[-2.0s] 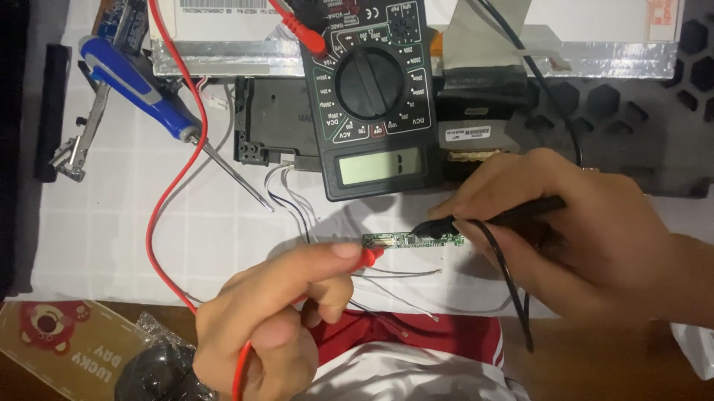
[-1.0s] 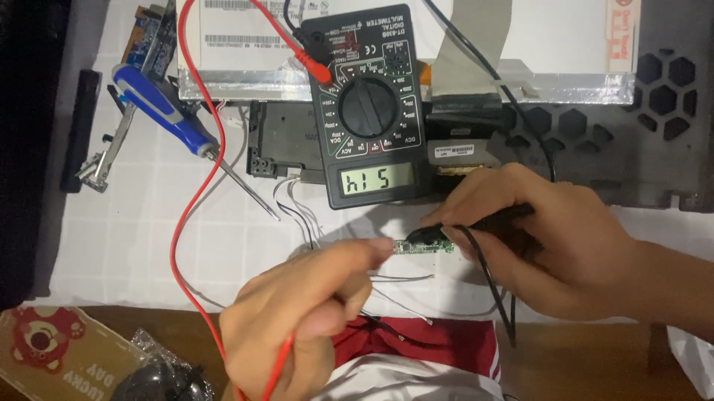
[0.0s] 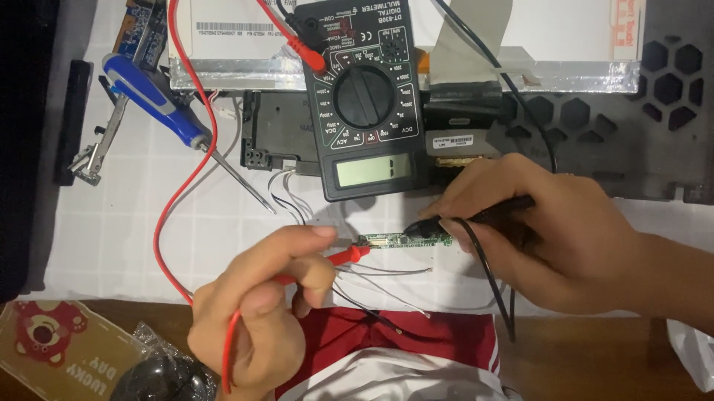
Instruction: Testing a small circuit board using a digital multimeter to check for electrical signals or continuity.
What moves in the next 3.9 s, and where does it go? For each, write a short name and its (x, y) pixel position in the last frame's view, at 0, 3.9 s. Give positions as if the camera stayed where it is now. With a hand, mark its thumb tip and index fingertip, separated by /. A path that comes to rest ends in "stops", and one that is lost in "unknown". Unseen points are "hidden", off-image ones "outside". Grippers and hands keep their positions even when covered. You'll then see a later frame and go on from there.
red multimeter probe: (312, 268) (330, 244)
left hand: (261, 288)/(318, 229) (263, 257)/(315, 232)

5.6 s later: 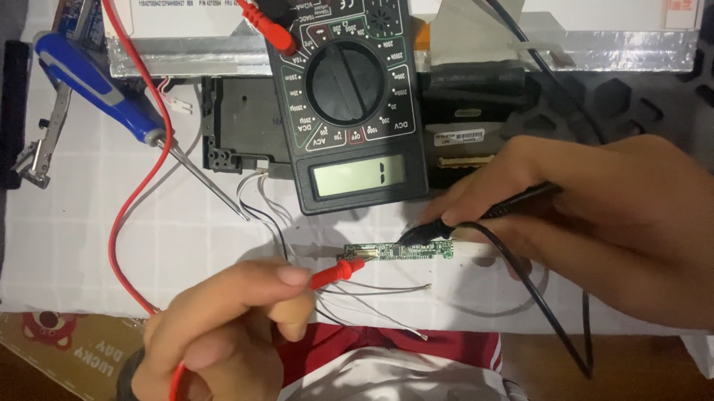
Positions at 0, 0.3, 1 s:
red multimeter probe: (307, 284) (311, 290) (293, 289)
left hand: (206, 324)/(290, 268) (214, 337)/(311, 279) (186, 329)/(271, 259)

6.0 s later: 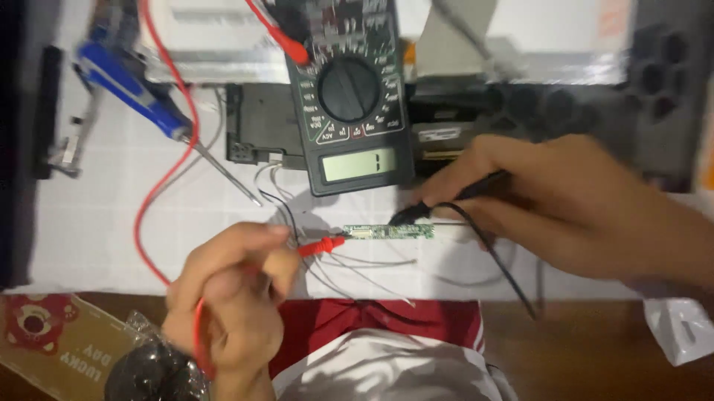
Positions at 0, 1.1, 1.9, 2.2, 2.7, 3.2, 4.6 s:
red multimeter probe: (295, 255) (45, 210) (212, 179) (232, 182) (226, 176) (234, 178) hidden
black multimeter probe: (448, 199) outside (433, 134) (445, 79) (426, 4) outside hidden
left hand: (224, 271)/(273, 226) (30, 182)/(175, 139) (373, 213)/(303, 85) (368, 201)/(316, 103) (359, 192)/(322, 106) (345, 196)/(331, 135) unknown
right hand: (469, 205)/(429, 198) (710, 36)/outside (350, 117)/(355, 90) (363, 112)/(355, 91) (387, 62)/(344, 86) (385, 61)/(352, 103) unknown

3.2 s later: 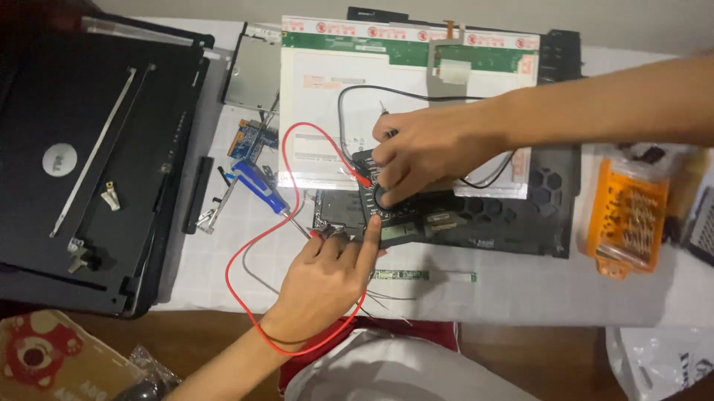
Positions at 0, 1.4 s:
red multimeter probe: (324, 237) (204, 206)
left hand: (380, 249)/(375, 218) (199, 165)/(253, 175)
right hand: (402, 184)/(385, 202) (462, 223)/(482, 163)

